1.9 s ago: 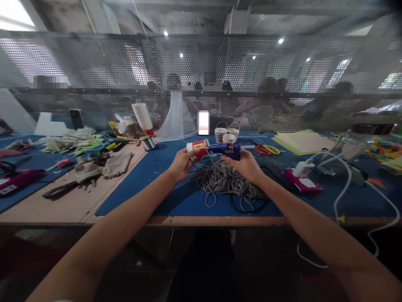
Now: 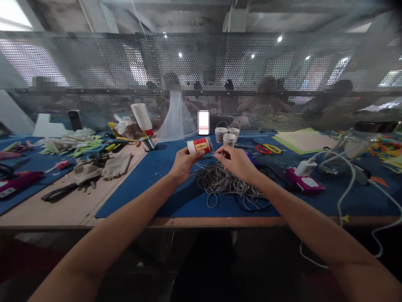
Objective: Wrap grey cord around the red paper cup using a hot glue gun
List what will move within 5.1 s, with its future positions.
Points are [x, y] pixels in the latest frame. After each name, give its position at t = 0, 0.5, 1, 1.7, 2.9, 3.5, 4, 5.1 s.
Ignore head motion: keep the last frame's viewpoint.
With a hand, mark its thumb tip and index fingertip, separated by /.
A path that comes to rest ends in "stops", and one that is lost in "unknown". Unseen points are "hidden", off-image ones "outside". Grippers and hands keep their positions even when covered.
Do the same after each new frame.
red paper cup: [200, 147] [205, 150] [207, 151] [208, 153] stops
left hand: [206, 151]/[203, 147] [210, 153]/[209, 149] [211, 155]/[210, 151] [213, 156]/[211, 152] stops
right hand: [217, 155]/[216, 156] [219, 152]/[217, 150] [221, 149]/[220, 148] [221, 148]/[220, 149] [222, 148]/[222, 149] stops

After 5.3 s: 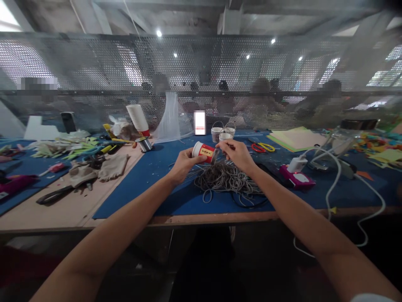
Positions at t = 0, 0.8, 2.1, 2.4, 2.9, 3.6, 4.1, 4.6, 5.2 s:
red paper cup: [203, 153] [202, 154] [196, 148] [196, 149] [196, 148] [192, 145] stops
blue hot glue gun: hidden hidden [241, 154] [241, 137] [223, 132] [222, 131] [224, 136] [222, 142] [221, 143]
left hand: [208, 157]/[207, 152] [207, 155]/[208, 153] [199, 150]/[199, 147] [199, 149]/[199, 147] [200, 150]/[200, 147] [198, 147]/[196, 146] stops
right hand: [221, 144]/[217, 147] [220, 154]/[213, 146] [243, 158]/[251, 163] [243, 141]/[246, 144] [220, 145]/[221, 142] [222, 143]/[224, 146] [220, 146]/[219, 149] [217, 149]/[219, 152] [216, 150]/[220, 151]

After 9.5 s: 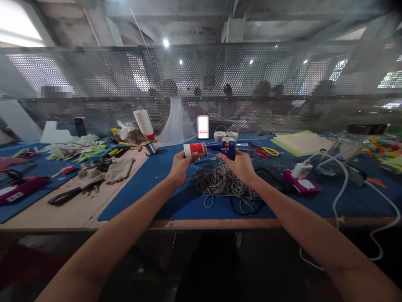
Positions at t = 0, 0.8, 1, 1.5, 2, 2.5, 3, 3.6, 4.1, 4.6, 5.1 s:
red paper cup: [195, 150] [196, 151] [195, 150] [195, 151] [195, 151] [199, 151] [201, 153] [205, 155] stops
blue hot glue gun: [224, 148] [224, 148] [224, 148] [229, 140] [238, 152] hidden hidden hidden hidden hidden hidden
left hand: [200, 152]/[199, 150] [201, 153]/[200, 151] [200, 152]/[199, 150] [199, 152]/[199, 151] [198, 151]/[198, 150] [201, 152]/[201, 151] [204, 154]/[204, 153] [209, 158]/[208, 158] [210, 159]/[209, 159] stops
right hand: [220, 154]/[225, 155] [221, 154]/[226, 155] [220, 154]/[225, 155] [227, 147]/[228, 147] [239, 154]/[248, 161] [224, 155]/[224, 148] [219, 155]/[218, 156] [221, 153]/[220, 154] stops

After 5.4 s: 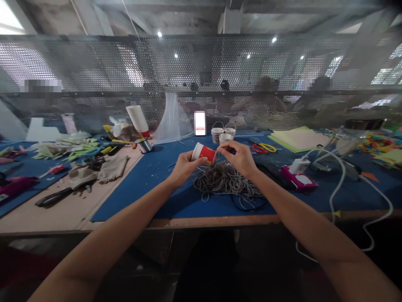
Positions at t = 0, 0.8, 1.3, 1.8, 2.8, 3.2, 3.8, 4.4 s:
red paper cup: [204, 154] [205, 154] [205, 154] [205, 154] [203, 153] [202, 154] [193, 149] [193, 148]
left hand: [209, 158]/[208, 157] [208, 160]/[208, 157] [209, 160]/[209, 158] [208, 161]/[209, 158] [206, 157]/[207, 155] [205, 155]/[206, 154] [196, 149]/[195, 149] [196, 148]/[196, 148]
right hand: [219, 149]/[219, 151] [219, 149]/[220, 151] [219, 150]/[220, 152] [221, 147]/[221, 149] [221, 153]/[218, 150] [220, 154]/[217, 153] [232, 146]/[230, 143] [244, 158]/[252, 162]

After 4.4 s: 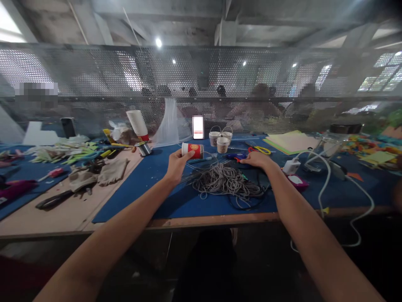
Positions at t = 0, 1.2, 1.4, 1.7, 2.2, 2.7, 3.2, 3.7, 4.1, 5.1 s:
blue hot glue gun: [238, 157] [224, 140] [222, 144] [221, 147] [221, 148] stops
right hand: [240, 161]/[248, 164] [221, 149]/[224, 144] [219, 151]/[220, 150] [217, 153]/[220, 155] stops

